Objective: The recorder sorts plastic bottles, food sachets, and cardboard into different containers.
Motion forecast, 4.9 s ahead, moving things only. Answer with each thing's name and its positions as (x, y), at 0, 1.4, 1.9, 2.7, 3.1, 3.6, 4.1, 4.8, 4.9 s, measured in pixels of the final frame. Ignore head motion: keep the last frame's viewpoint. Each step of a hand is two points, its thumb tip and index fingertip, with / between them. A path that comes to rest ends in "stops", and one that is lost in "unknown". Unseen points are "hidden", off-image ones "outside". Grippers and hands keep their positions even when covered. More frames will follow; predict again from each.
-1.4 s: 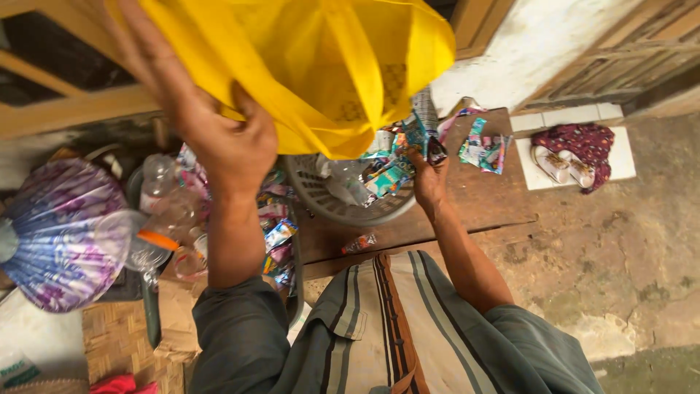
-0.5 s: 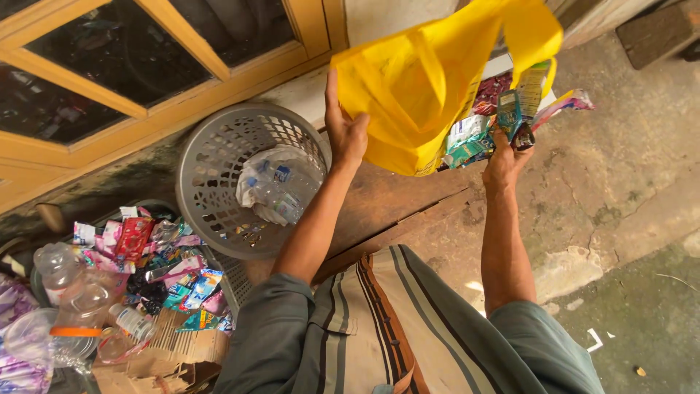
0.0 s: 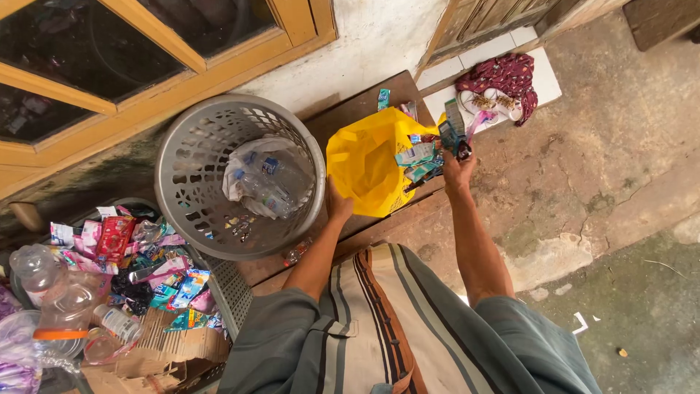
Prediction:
yellow tote bag: (372, 164) (395, 182) (395, 184) (365, 181) (366, 178) (375, 179) stops
bunch of teal and green sachets: (435, 148) (385, 194) (375, 186) stops
bunch of teal and pink sachets: (394, 105) (394, 105) (394, 105) (394, 105) (394, 105) (405, 123) (397, 132) (454, 91) (462, 84)
left hand: (348, 195)/(327, 170) (354, 195)/(357, 166) (356, 195)/(349, 168) (343, 205)/(327, 174) (342, 213)/(327, 180) (350, 214)/(337, 181) (354, 204)/(340, 171) (351, 194)/(331, 165) (352, 193)/(331, 165)
right hand: (443, 150)/(451, 136) (394, 197)/(404, 184) (418, 173)/(421, 160) (392, 144)/(390, 145) (421, 125)/(445, 111) (385, 139)/(413, 105) (395, 146)/(402, 129) (454, 96)/(459, 90) (461, 91)/(467, 83)

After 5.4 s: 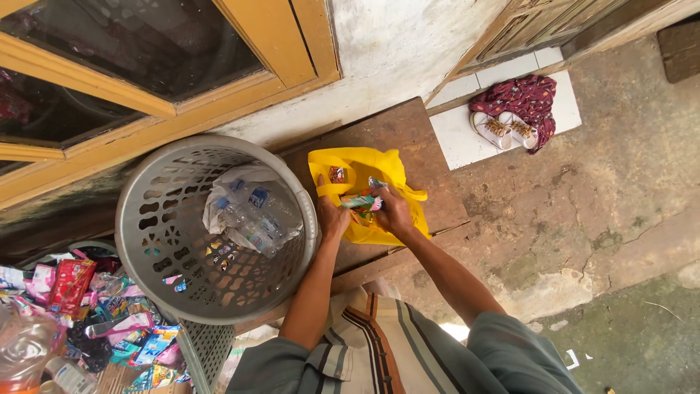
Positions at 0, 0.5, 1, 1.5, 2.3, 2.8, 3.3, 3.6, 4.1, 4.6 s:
yellow tote bag: (361, 192) (364, 204) (379, 176) (388, 150) (386, 153) (392, 150) (394, 148) (384, 130) stops
bunch of teal and pink sachets: (364, 200) (378, 165) (378, 165) (378, 165) (378, 165) (378, 165) (378, 165) (378, 165) hidden hidden
left hand: (346, 199)/(320, 175) (341, 207)/(328, 179) (345, 171)/(325, 159) (333, 142)/(316, 140) (349, 165)/(340, 153) (356, 166)/(326, 150) (371, 176)/(334, 154) (372, 191)/(357, 169) (248, 236)/(241, 220) (166, 311)/(158, 302)
right hand: (376, 206)/(374, 192) (393, 207)/(393, 194) (425, 170)/(419, 154) (440, 151)/(433, 128) (438, 161)/(431, 136) (430, 160)/(428, 140) (425, 158)/(425, 143) (414, 158)/(414, 147) (340, 169)/(336, 164) (238, 218)/(233, 216)

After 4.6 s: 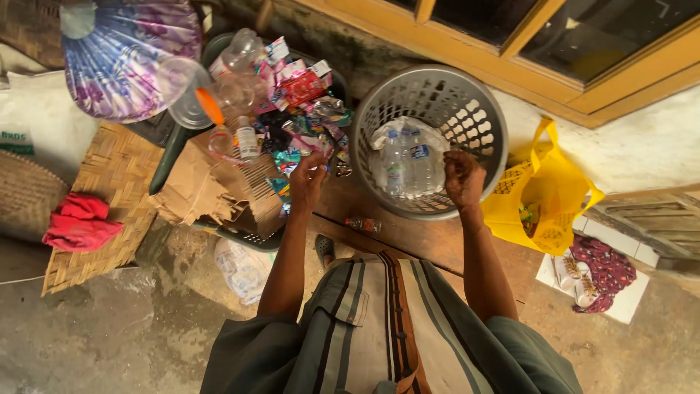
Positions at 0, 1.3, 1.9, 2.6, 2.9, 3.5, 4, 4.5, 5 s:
bunch of black and blue sachets: (287, 148) (281, 146) (271, 146) (283, 141) (286, 140) (283, 138) (288, 135) (300, 138) (329, 135)
left hand: (324, 166)/(322, 155) (269, 181)/(264, 168) (264, 173)/(256, 156) (278, 163)/(275, 137) (278, 161)/(275, 137) (275, 152)/(263, 123) (284, 145)/(275, 121) (294, 148)/(296, 123) (321, 143)/(316, 108)
right hand: (449, 159)/(447, 154) (303, 159)/(287, 151) (297, 149)/(285, 142) (307, 151)/(289, 137) (309, 149)/(295, 140) (313, 147)/(294, 128) (317, 144)/(300, 123) (320, 142)/(308, 109) (353, 149)/(344, 128)

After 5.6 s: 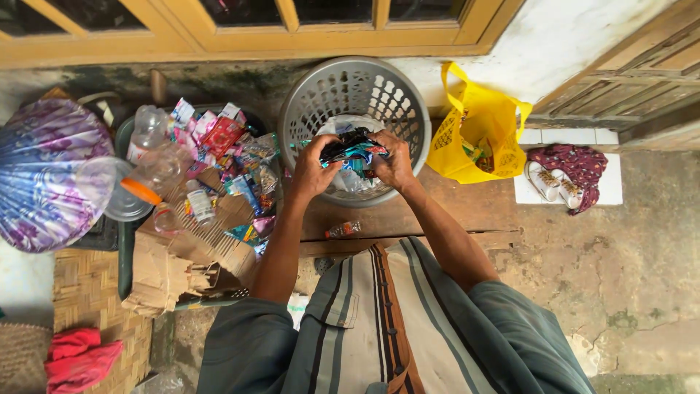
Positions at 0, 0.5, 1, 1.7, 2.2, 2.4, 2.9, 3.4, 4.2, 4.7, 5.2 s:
bunch of black and blue sachets: (352, 150) (431, 141) (495, 142) (504, 142) (495, 132) stops
left hand: (342, 160)/(337, 140) (417, 147)/(418, 127) (473, 142)/(481, 119) (461, 170)/(464, 158) (461, 175)/(462, 159) (460, 175)/(462, 161) (463, 174)/(462, 158) (462, 173)/(461, 151) (384, 155)/(380, 157) (315, 179)/(312, 179) (255, 211)/(252, 210)
right hand: (377, 155)/(368, 136) (452, 146)/(451, 136) (523, 152)/(522, 141) (520, 145)/(525, 144) (514, 139)/(518, 132) (511, 141)/(514, 134) (480, 158)/(496, 151) (499, 145)/(502, 152) (453, 128)/(457, 131) (405, 132)/(411, 135) (339, 152)/(345, 151)

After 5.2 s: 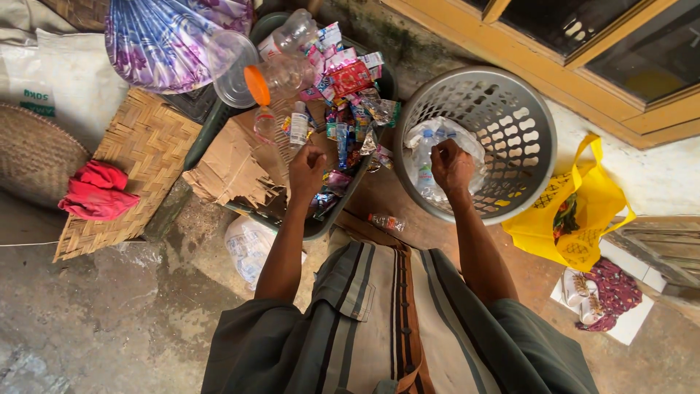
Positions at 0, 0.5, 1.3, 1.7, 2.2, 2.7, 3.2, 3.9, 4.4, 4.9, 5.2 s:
clear jar with orange lid: (278, 80) (277, 77) (286, 75) (277, 69) (353, 106) (422, 130) (463, 141) (454, 143) (444, 151) stops
left hand: (325, 156)/(322, 154) (273, 111)/(259, 97) (281, 102)/(254, 67) (279, 100)/(245, 69) (339, 134)/(316, 97) (404, 152)/(400, 107) (415, 155)/(418, 119) (404, 146)/(404, 122) (405, 146)/(405, 123) (395, 145)/(398, 130) (363, 133)/(365, 123)
right hand: (433, 147)/(438, 150) (393, 141)/(395, 137) (379, 133)/(381, 130) (378, 134)/(379, 129) (403, 119)/(396, 122) (470, 126)/(465, 113) (483, 139)/(509, 138) (469, 137)/(500, 141) (471, 143)/(489, 145) (463, 142)/(461, 142) (446, 130)/(443, 130)

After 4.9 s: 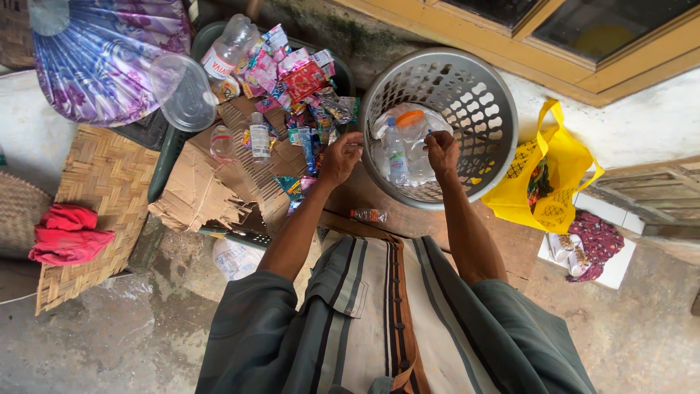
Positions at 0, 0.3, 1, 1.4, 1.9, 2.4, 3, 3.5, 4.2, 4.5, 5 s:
clear bottle with red-white label: (230, 48) (230, 48) (230, 48) (215, 51) (232, 50) (235, 47) (278, 100) (355, 102) (452, 120) (454, 123) (445, 135)
left hand: (361, 151)/(361, 134) (326, 144)/(326, 133) (239, 96)/(231, 96) (223, 78)/(203, 54) (238, 70)/(218, 43) (241, 64)/(222, 32) (278, 119)/(291, 101) (323, 143)/(329, 119) (366, 181)/(369, 158) stops
right hand: (428, 136)/(427, 135) (408, 127)/(406, 128) (343, 113)/(344, 117) (313, 102)/(315, 103) (318, 106)/(320, 106) (315, 101)/(319, 103) (297, 115)/(300, 107) (353, 145)/(360, 123) (442, 151)/(465, 138) (447, 155)/(472, 140) (435, 153)/(447, 140)

